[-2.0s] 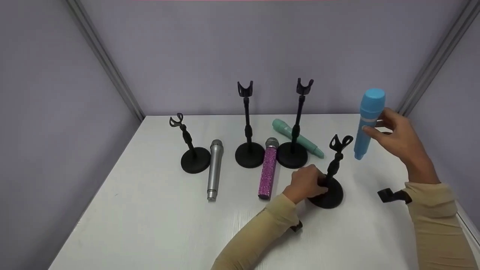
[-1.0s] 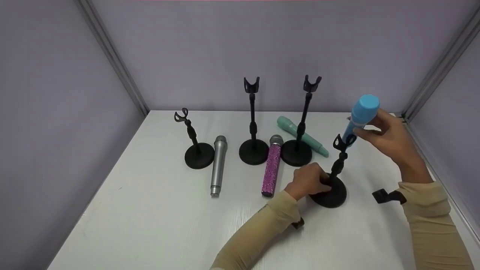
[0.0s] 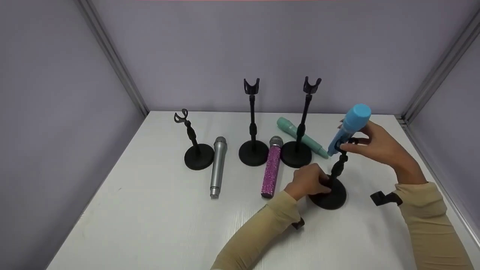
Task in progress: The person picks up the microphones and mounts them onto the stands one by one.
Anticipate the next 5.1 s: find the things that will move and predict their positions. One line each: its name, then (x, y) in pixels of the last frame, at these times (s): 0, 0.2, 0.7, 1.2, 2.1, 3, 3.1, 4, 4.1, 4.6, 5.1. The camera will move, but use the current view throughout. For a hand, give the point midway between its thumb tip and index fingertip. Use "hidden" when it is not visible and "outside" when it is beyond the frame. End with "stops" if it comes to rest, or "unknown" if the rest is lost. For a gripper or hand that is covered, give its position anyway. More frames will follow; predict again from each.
right hand: (341, 133) (340, 135) (342, 134) (342, 135) (341, 138) (342, 139) (342, 139) (337, 165) stops

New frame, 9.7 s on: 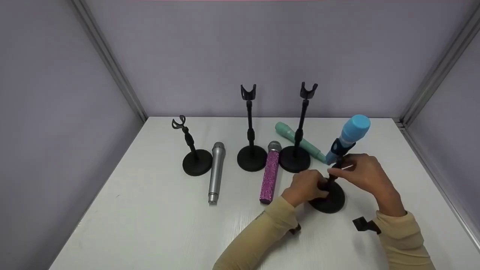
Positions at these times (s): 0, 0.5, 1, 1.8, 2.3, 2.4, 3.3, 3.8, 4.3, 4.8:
blue microphone: (347, 140) (347, 140) (347, 140) (347, 140) (347, 140) (347, 140) (344, 139) (347, 132) (349, 126) (352, 119)
right hand: (332, 169) (335, 169) (335, 169) (334, 167) (334, 167) (334, 166) (335, 164) (338, 157) (339, 151) (342, 145)

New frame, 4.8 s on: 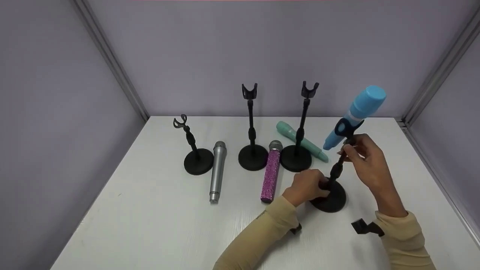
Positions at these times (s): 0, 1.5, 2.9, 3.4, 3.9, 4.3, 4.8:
left hand: (328, 187) (327, 187) (341, 170) stops

